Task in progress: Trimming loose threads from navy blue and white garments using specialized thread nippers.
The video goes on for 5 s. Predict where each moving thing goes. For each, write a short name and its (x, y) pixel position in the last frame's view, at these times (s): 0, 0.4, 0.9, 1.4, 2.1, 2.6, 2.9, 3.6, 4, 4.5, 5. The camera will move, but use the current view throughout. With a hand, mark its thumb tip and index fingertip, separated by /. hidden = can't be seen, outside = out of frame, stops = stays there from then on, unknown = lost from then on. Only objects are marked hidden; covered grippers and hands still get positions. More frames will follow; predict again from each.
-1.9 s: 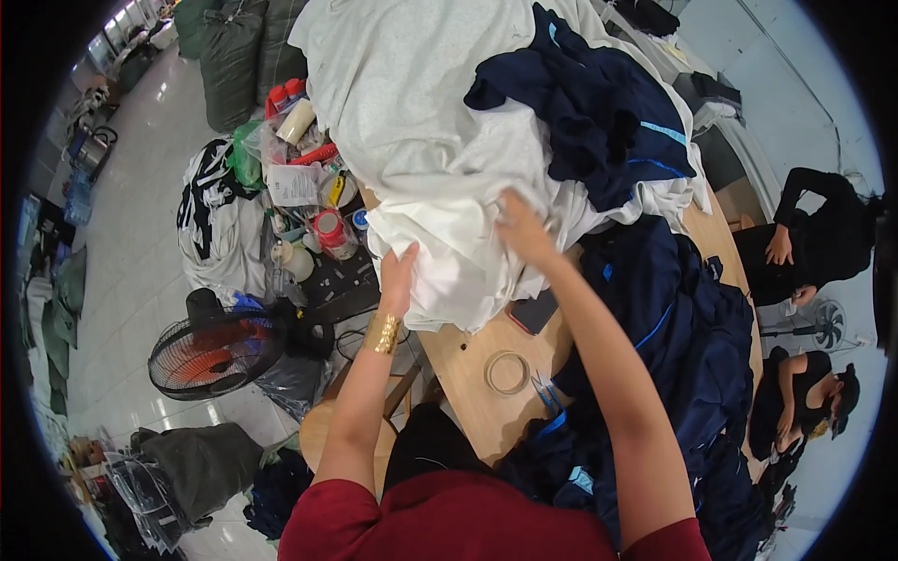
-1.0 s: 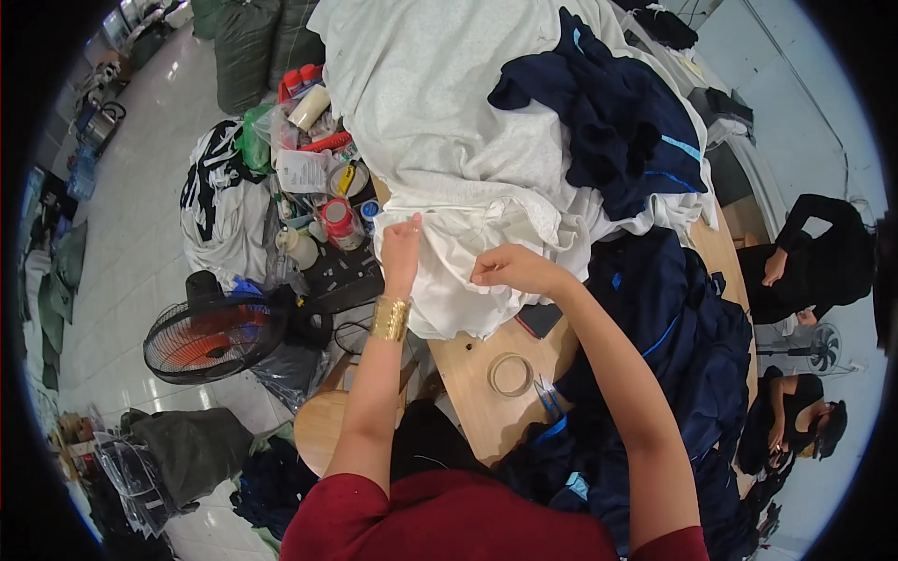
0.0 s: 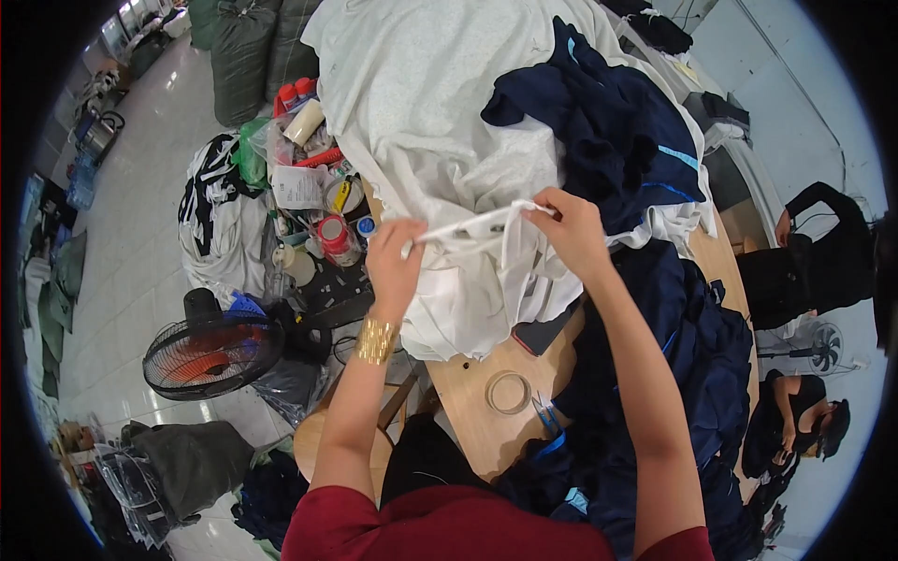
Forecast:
white fabric piece: (477, 252) (469, 290) (472, 277) (490, 254) (679, 220) (729, 217) (827, 275) (784, 303) (780, 306) (800, 313) (767, 310)
large light grey cloth: (428, 91) (431, 118) (436, 89) (437, 77) (437, 77) (437, 77) (437, 77) (477, 70) (454, 116) (521, 72) (578, 67)
left hand: (424, 244)/(426, 231) (455, 321)/(455, 310) (438, 255)/(419, 270) (475, 277)/(447, 240) (434, 259)/(430, 240) (468, 196)/(471, 195) (470, 301)/(471, 256) (560, 182)/(556, 187) (365, 319)/(363, 306) (405, 266)/(390, 242) (797, 245)/(799, 241)
right hand: (533, 217)/(537, 209) (479, 261)/(472, 252) (602, 142)/(612, 122) (521, 202)/(516, 195) unknown

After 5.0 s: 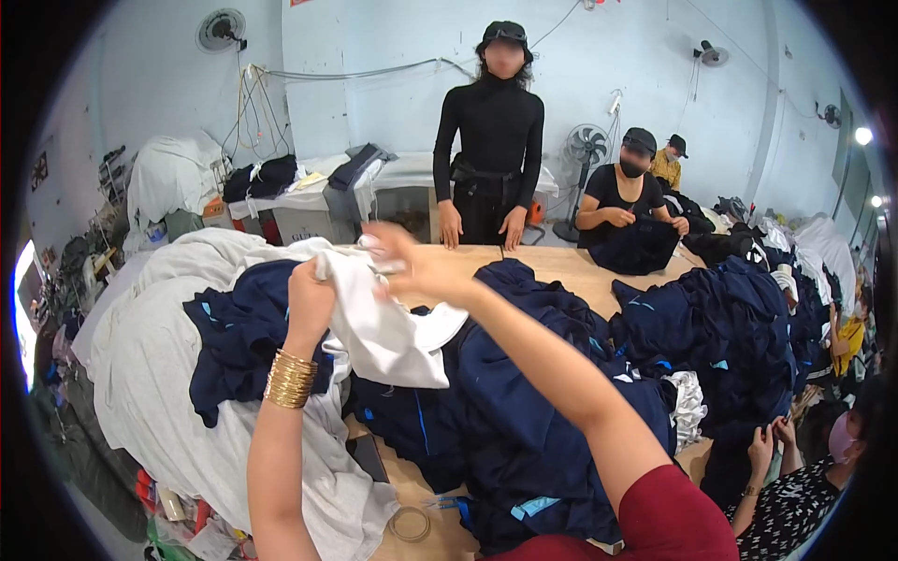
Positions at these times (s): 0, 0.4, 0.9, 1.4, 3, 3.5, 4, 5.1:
white fabric piece: (386, 320) (350, 267) (387, 296) (389, 312) (450, 224) (471, 229) (457, 233) hidden
left hand: (345, 268)/(348, 260) (242, 204)/(247, 207) (257, 240)/(266, 238) (270, 263)/(278, 261) (342, 408)/(358, 400) (337, 462)/(346, 453) (351, 474)/(361, 464) (490, 503)/(490, 502)
right hand: (376, 300)/(364, 248) (432, 207)/(443, 211) (437, 247)/(434, 238) (467, 273)/(469, 266) (449, 168)/(445, 163) (471, 169)/(468, 173) (466, 180)/(468, 171) (660, 478)/(661, 476)

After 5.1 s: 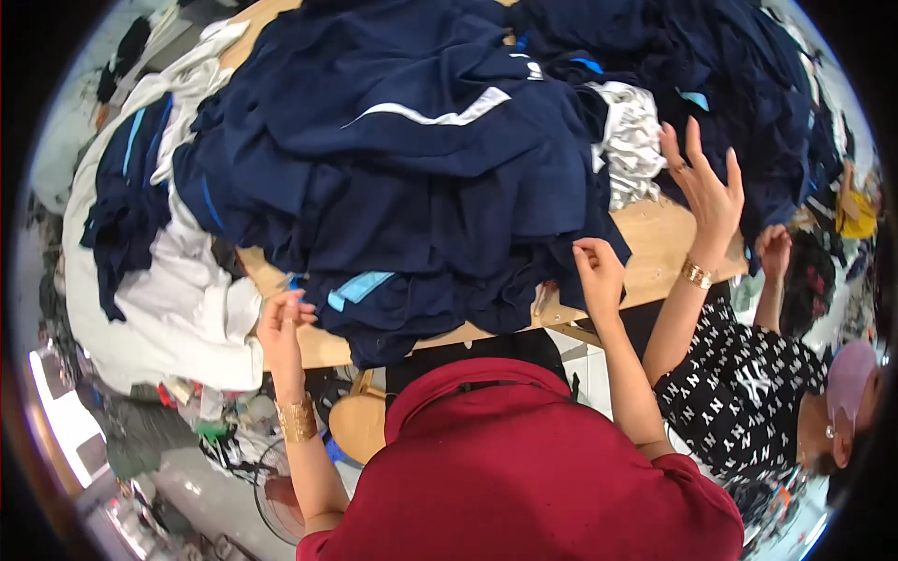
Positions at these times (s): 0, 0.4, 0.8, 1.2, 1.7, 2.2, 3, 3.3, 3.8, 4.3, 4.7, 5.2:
blue thread nippers: (293, 283) (293, 283) (293, 283) (290, 287) (231, 343) (289, 372) (512, 158) (484, 231) (558, 111) (611, 136) (612, 162) (601, 161)
brown metal thread nippers: (543, 299) (543, 299) (542, 301) (560, 301) (306, 344) (283, 302) stops
navy trousers with white stripe: (407, 84) (407, 84) (407, 84) (407, 84) (407, 84) (407, 84) (407, 84) (388, 91) (397, 100) (404, 116) (409, 108) (406, 97)
left hand: (294, 302)/(301, 297) (279, 326)/(277, 317) (297, 301)/(290, 277) (295, 292)/(293, 283) (247, 339)/(249, 341) (300, 346)/(306, 345) (448, 131)/(435, 118) (411, 178)/(421, 157) (405, 215)/(384, 159) (322, 186)/(362, 183) (307, 191)/(343, 172) (415, 197)/(410, 148)
right hand: (577, 249)/(579, 245) (539, 296)/(551, 299) (540, 295)/(558, 295) (552, 308)/(566, 315) (314, 353)/(322, 350) (306, 349)/(266, 343) (492, 158)/(503, 151) (468, 227)/(460, 218) (529, 117)/(532, 115) (587, 143)/(586, 160) (580, 158)/(586, 180) (559, 169)/(557, 177)

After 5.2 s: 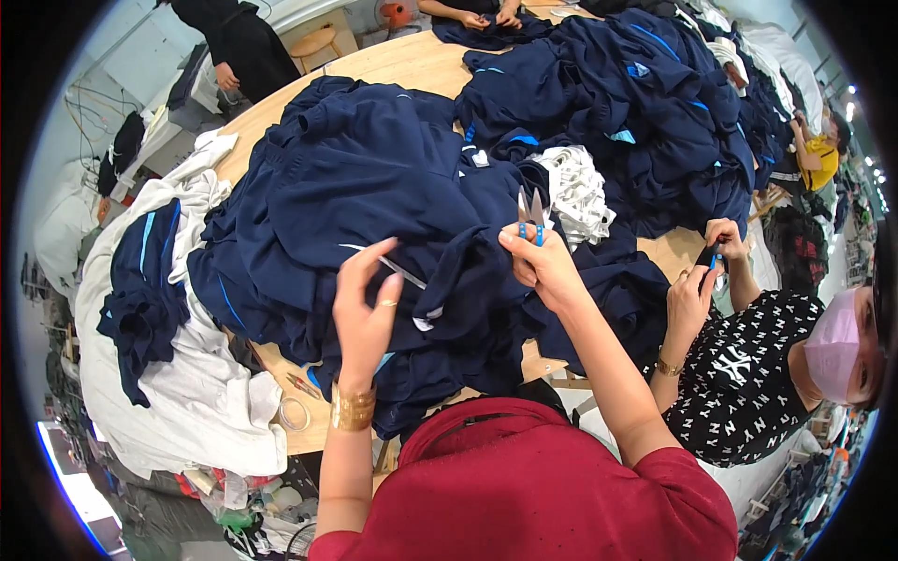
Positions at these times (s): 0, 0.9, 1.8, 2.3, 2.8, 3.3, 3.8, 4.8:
blue thread nippers: (530, 222) (503, 225) (488, 221) (472, 242) (473, 246) (463, 245) (464, 245) (463, 214)
navy trousers with white stripe: (386, 196) (352, 193) stops
left hand: (398, 279)/(388, 243) (414, 252)/(425, 256) (418, 250)/(426, 262) (411, 251)/(426, 251) (412, 251)/(426, 249) (407, 251)/(424, 240) (413, 254)/(425, 240) (426, 265)/(427, 255)
right hand: (505, 237)/(505, 243) (463, 242)/(463, 227) (469, 242)/(478, 202) (458, 257)/(475, 231) (460, 262)/(475, 236) (449, 261)/(466, 237) (450, 255)/(466, 235) (445, 252)/(428, 236)

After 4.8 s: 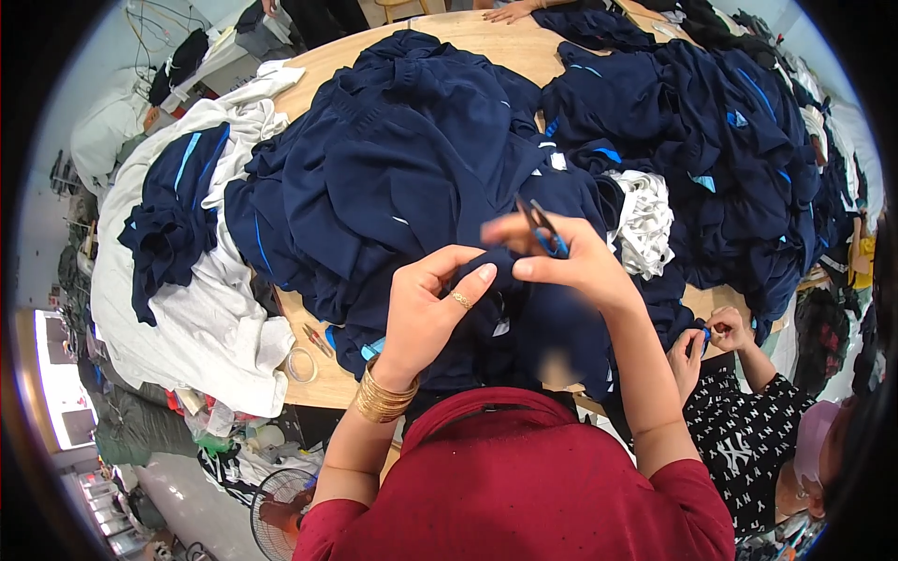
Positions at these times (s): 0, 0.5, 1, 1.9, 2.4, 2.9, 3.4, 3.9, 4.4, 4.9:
blue thread nippers: (544, 231) (520, 329) (534, 352) (536, 360) (591, 301) (597, 206) (543, 259) (544, 348) (538, 390) (574, 376)
navy trousers with white stripe: (421, 157) (417, 163) (418, 168) (414, 172) (415, 174) (418, 190) stops
left hand: (490, 274)/(493, 261) (470, 272)/(480, 264) (470, 283)/(471, 261) (473, 286)/(451, 248) (492, 298)/(470, 250) (455, 325)/(424, 321) (442, 314)/(439, 315) (473, 292)/(498, 313) (450, 293)/(473, 281) (458, 307)/(478, 283)
right hand: (515, 268)/(499, 242) (516, 307)/(498, 285) (516, 311)/(507, 304) (512, 317)/(509, 310) (554, 269)/(556, 268) (578, 200)/(582, 190) (513, 283)/(516, 289) (518, 336)/(515, 318) (522, 371)/(510, 356) (539, 354)/(540, 339)

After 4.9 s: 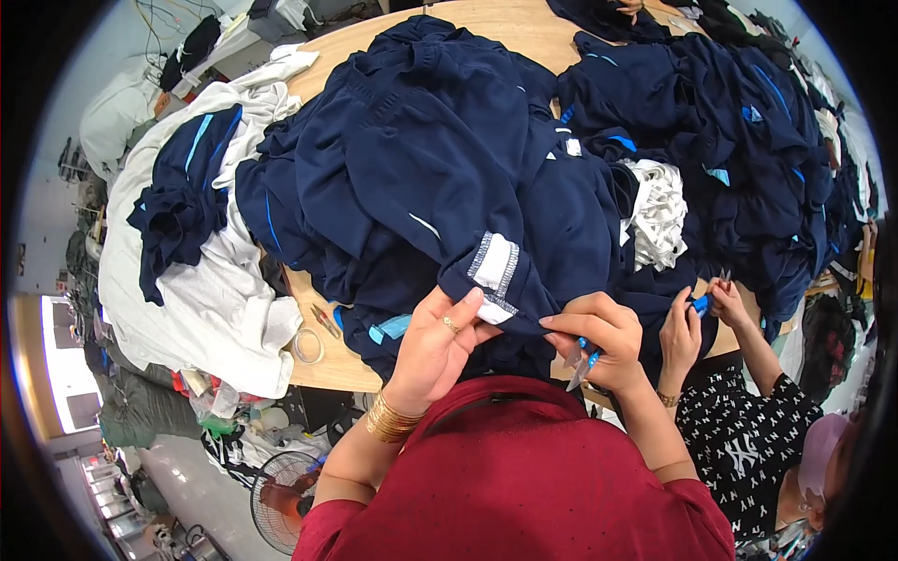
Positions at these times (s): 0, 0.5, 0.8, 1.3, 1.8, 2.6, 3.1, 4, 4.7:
blue thread nippers: (584, 362) (569, 340) (506, 327) (521, 301) (523, 309) (555, 304) (545, 309) (557, 282) (497, 298)
navy trousers with white stripe: (438, 165) (452, 157) (488, 154) (502, 147) (502, 149) (448, 154) (441, 156) (443, 157) (435, 170)
left hand: (468, 285)/(490, 262) (497, 305)/(487, 259) (483, 317)/(477, 277) (496, 303)/(482, 289) (494, 309)/(501, 298) (510, 291)/(516, 274) (508, 296)/(514, 282) (509, 293)/(512, 278) (374, 277)/(395, 255)
right hand: (549, 338)/(550, 322) (545, 324)/(544, 290) (522, 316)/(518, 297) (521, 314)/(538, 296) (524, 322)/(540, 300) (537, 317)/(558, 300) (532, 313)/(549, 300) (548, 290)/(552, 289) (501, 295)/(503, 267)

